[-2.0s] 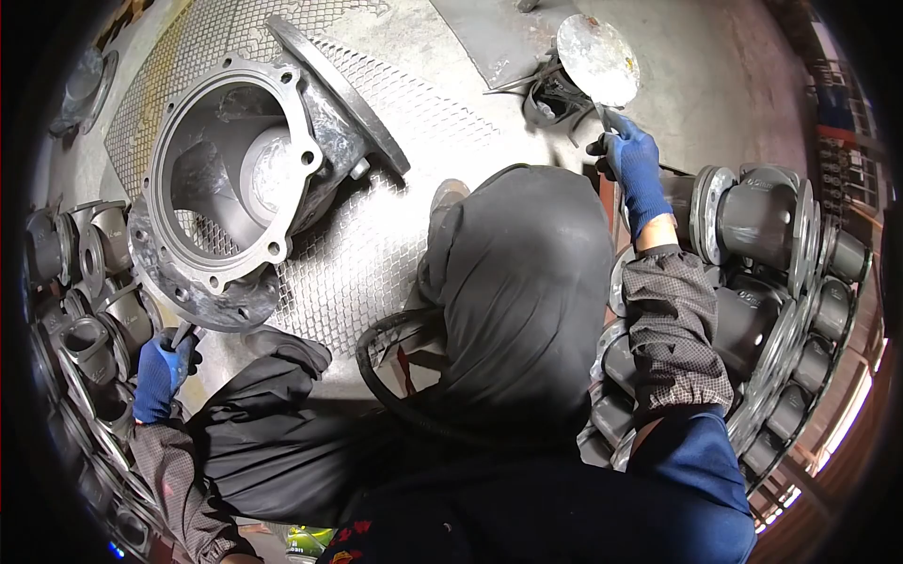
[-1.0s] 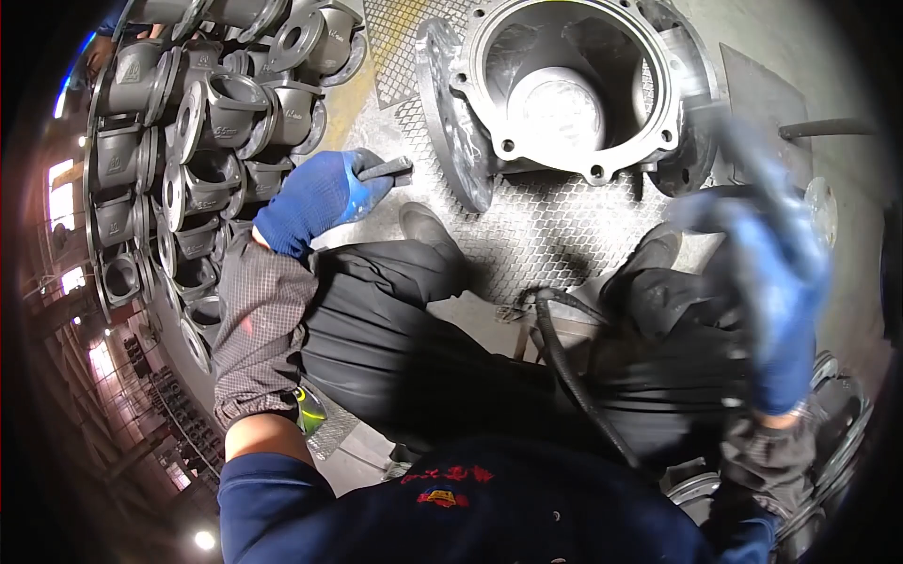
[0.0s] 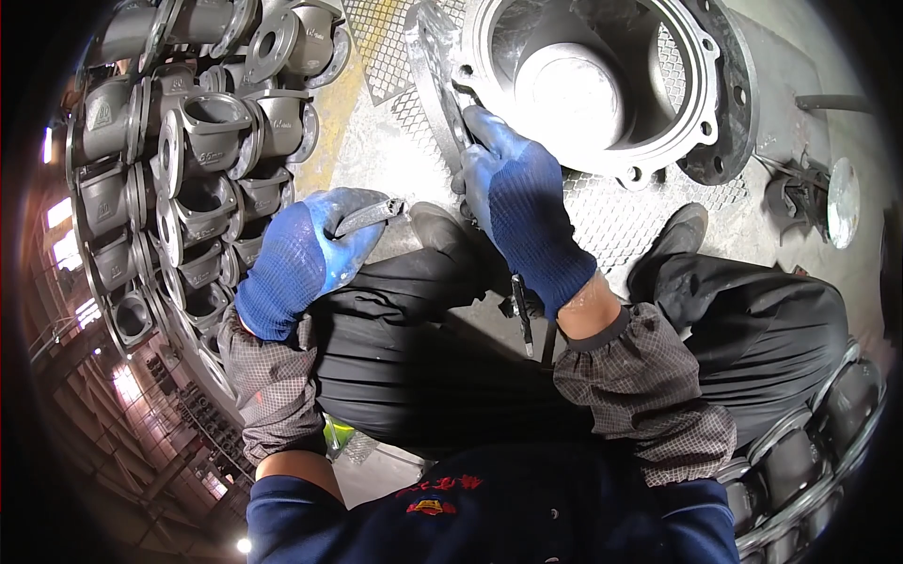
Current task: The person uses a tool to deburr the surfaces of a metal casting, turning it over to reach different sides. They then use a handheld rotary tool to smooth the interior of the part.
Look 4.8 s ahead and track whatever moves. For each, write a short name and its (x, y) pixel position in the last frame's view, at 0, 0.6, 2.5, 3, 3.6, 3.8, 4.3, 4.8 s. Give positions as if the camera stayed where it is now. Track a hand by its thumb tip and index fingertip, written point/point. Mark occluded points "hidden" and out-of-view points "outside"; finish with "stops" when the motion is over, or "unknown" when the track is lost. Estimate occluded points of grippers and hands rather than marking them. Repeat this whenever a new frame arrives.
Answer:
large flanged metal valve casting: (581, 82) (581, 82) (603, 86) (608, 103) stops
thin metal scraper tool: (480, 134) (476, 131) (715, 90) (730, 93) (662, 93) (597, 101) (743, 161) (740, 166)
folded gray sandpaper: (370, 216) (367, 220) (481, 130) (513, 279) (484, 337) (466, 311) (377, 144) (417, 118)
left hand: (379, 229)/(375, 203) (377, 229)/(373, 206) (495, 154)/(439, 133) (517, 280)/(455, 264) (525, 337)/(466, 313) (491, 300)/(464, 311) (362, 106)/(392, 97) (397, 48)/(435, 48)
right hand: (471, 153)/(472, 121) (476, 161)/(466, 127) (730, 131)/(723, 73) (747, 135)/(728, 76) (670, 140)/(642, 83) (652, 162)/(623, 107) (759, 94)/(754, 90) (731, 165)/(726, 151)

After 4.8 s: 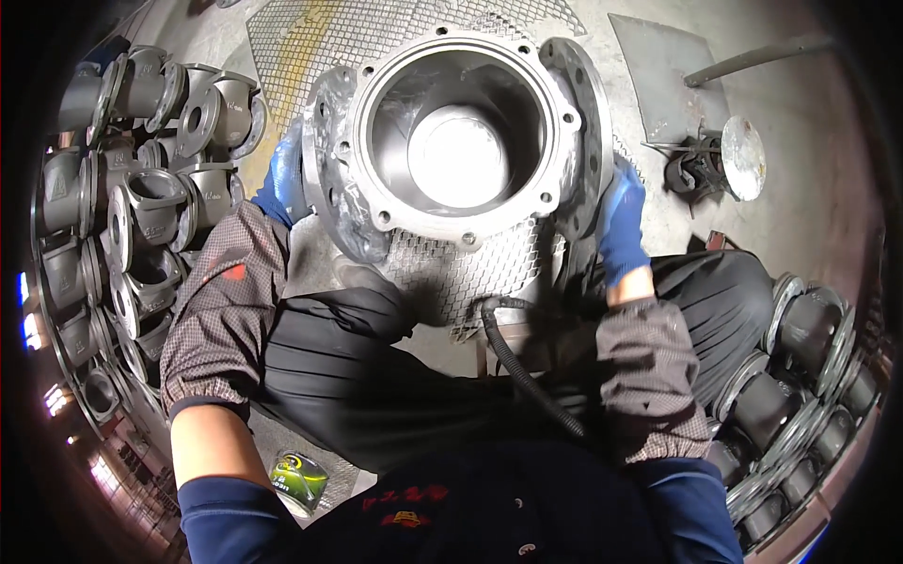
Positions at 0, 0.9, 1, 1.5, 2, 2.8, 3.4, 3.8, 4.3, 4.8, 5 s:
large flanged metal valve casting: (459, 145) (628, 188) (673, 214) (692, 299) (579, 214) (618, 344) (519, 276) (431, 252) (396, 249) (373, 212) (394, 193)
thin metal scraper tool: (621, 158) (695, 155) (723, 160) (719, 155) (714, 145) (695, 149) (683, 152) (588, 86) (567, 83) (550, 81) (573, 90)
folded gray sandpaper: (318, 183) (413, 105) (450, 94) (513, 87) (474, 26) (404, 74) (348, 123) (237, 164) (221, 166) (205, 168) (216, 157)
left hand: (300, 121)/(332, 116) (470, 75)/(472, 88) (492, 85)/(489, 95) (548, 93)/(543, 107) outside (545, 89)/(540, 59) (340, 81)/(329, 51) (252, 168)/(255, 152) (231, 149)/(227, 135) (214, 160)/(223, 149) (219, 143)/(241, 146)
right hand: (610, 159)/(606, 148) (690, 171)/(696, 166) (709, 164)/(719, 157) (592, 237)/(636, 186) (676, 194)/(704, 154) (677, 149)/(671, 114) (657, 168)/(658, 142) (573, 102)/(559, 85) (432, 52)/(413, 50) (533, 100)/(527, 81) (555, 106)/(549, 94)

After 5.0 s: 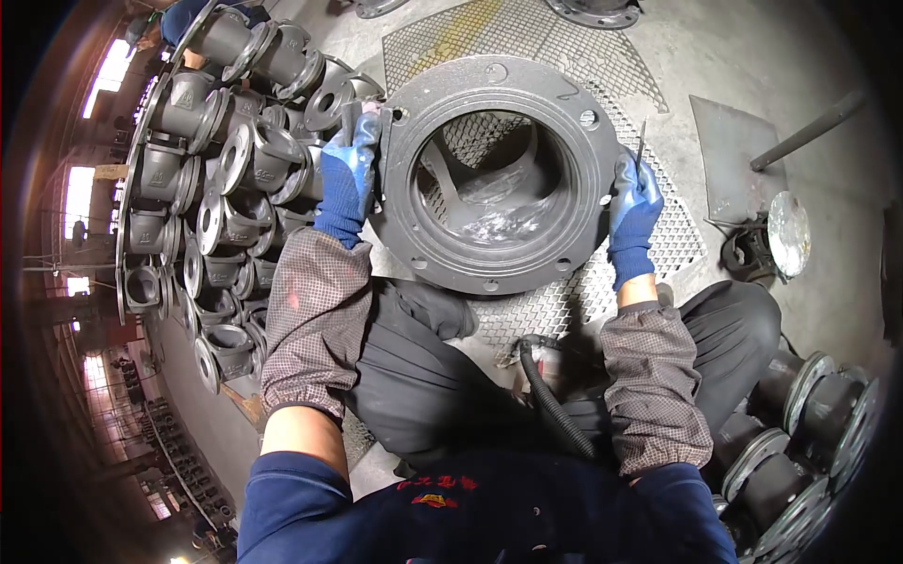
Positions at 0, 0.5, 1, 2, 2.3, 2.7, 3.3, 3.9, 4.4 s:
large flanged metal valve casting: (497, 173) (512, 165) (527, 155) (530, 156) (523, 158) (527, 158) (527, 166) (532, 164) (515, 158)
thin metal scraper tool: (641, 148) (652, 132) (639, 123) (624, 98) (599, 85) (569, 89) (562, 79) (628, 21) (605, 58)
folded gray sandpaper: (358, 124) (379, 116) (400, 108) (402, 113) (395, 114) (401, 112) (408, 111) (415, 110) (418, 91)
left hand: (367, 113)/(378, 126) (389, 105)/(403, 112) (414, 97)/(424, 114) (414, 112)/(421, 109) (404, 107)/(414, 115) (414, 110)/(421, 109) (418, 112)/(424, 104) (433, 104)/(440, 107) (430, 96)/(437, 65)
right hand: (625, 159)/(622, 150) (639, 140)/(639, 139) (588, 99)/(588, 83) (595, 90)/(594, 78) (573, 81)/(561, 67) (567, 85)/(560, 76) (552, 100)/(539, 82) (619, 37)/(625, 29) (587, 53)/(603, 53)

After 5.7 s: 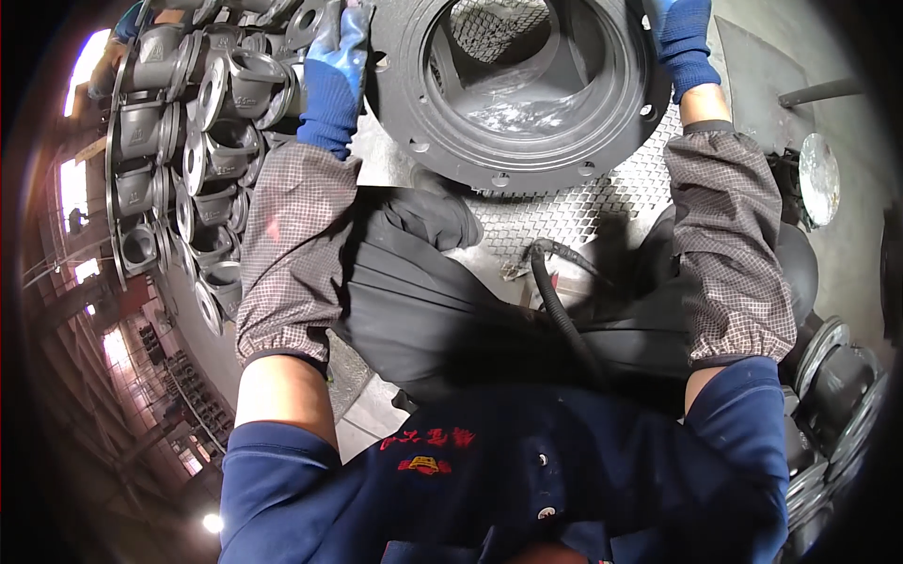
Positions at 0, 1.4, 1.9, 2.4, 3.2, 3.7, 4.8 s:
large flanged metal valve casting: (519, 73) (610, 39) outside outside outside outside outside
thin metal scraper tool: hidden (741, 59) (741, 31) (737, 24) (734, 19) (720, 3) outside
left hand: (359, 26)/(352, 8) outside outside outside outside outside outside
right hand: outside (723, 61)/(718, 60) (736, 32)/(714, 43) (738, 26)/(724, 35) (737, 20)/(741, 23) (725, 2)/(730, 5) outside

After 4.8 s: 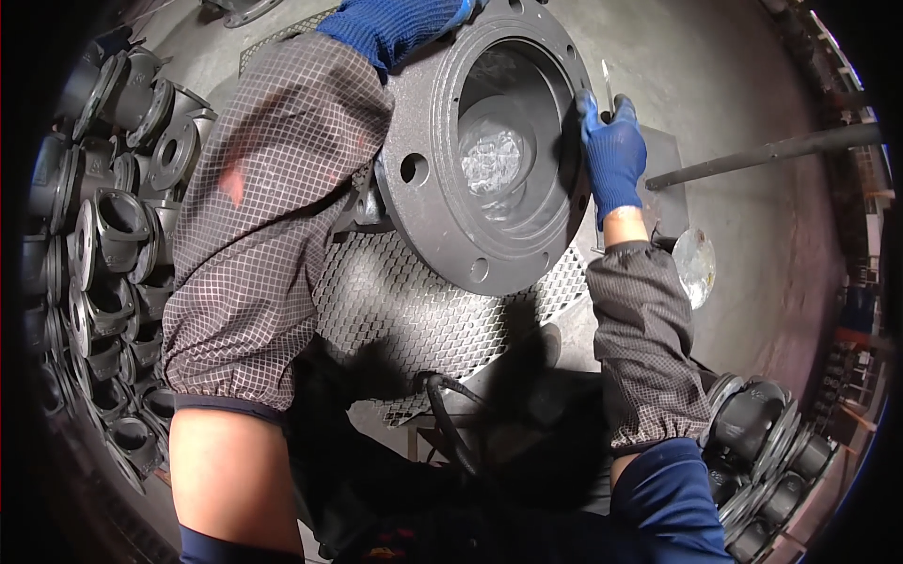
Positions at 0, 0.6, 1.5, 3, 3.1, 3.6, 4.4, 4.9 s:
large flanged metal valve casting: (487, 145) (478, 164) (357, 249) (316, 256) (341, 245) (371, 200) (456, 222) (461, 247)
thin metal scraper tool: (610, 93) (603, 148) (550, 185) hidden hidden hidden hidden (583, 316)
folded gray sandpaper: hidden hidden (173, 185) (146, 223) (164, 215) (229, 193) (312, 174) (312, 252)
left hand: outside outside/(438, 4) (190, 213)/(192, 163) (188, 234)/(170, 193) (197, 214)/(190, 186) (546, 223)/(546, 196) (315, 151)/(340, 152) (307, 241)/(336, 242)
right hand: (584, 96)/(623, 103) (608, 144)/(613, 137) (534, 177)/(526, 172) (457, 134)/(452, 133) (487, 136)/(496, 124) (501, 259)/(498, 241) (552, 306)/(547, 293) (576, 289)/(563, 281)

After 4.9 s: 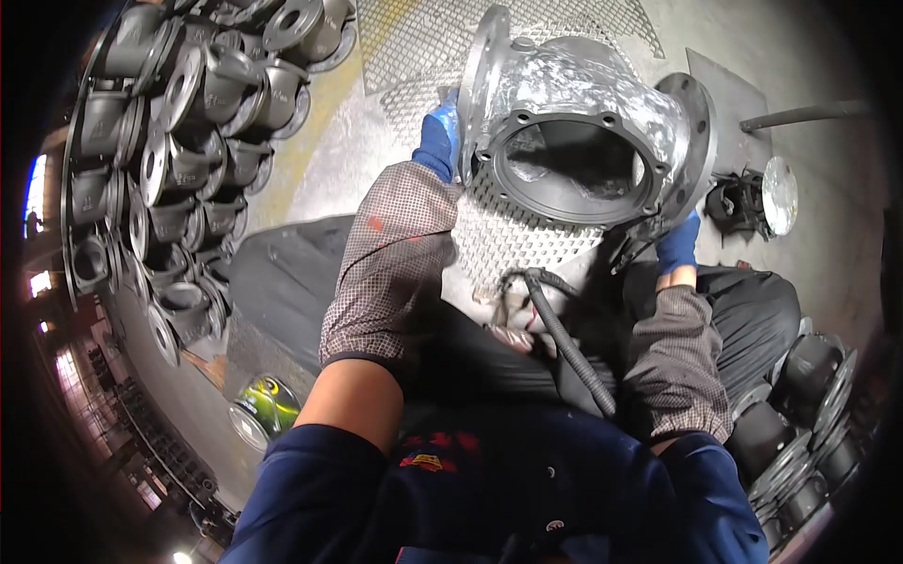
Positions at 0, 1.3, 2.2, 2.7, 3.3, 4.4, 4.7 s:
large flanged metal valve casting: (581, 130) (547, 140) (541, 95) (539, 89) (541, 95) stops
thin metal scraper tool: (683, 219) (696, 155) (688, 106) (555, 192) (539, 262) (575, 216) (477, 215)
folded gray sandpaper: (449, 99) hidden (401, 61) (406, 108) (416, 175) (406, 173) (422, 166)
rotary tool with black flexible shaft: (535, 278) (535, 278) (535, 278) (535, 278) (570, 290) (505, 227) (508, 226)
left hand: (447, 86)/(473, 95) (387, 109)/(413, 111) (414, 63)/(394, 46) (429, 167)/(422, 161) (433, 166)/(445, 164) (434, 168)/(461, 157) (463, 190)/(479, 164)
right hand: (679, 190)/(668, 182) (676, 141)/(650, 141) (673, 99)/(662, 105) (555, 201)/(564, 202) (556, 285)/(558, 285) (546, 246)/(535, 238) (476, 228)/(500, 215)

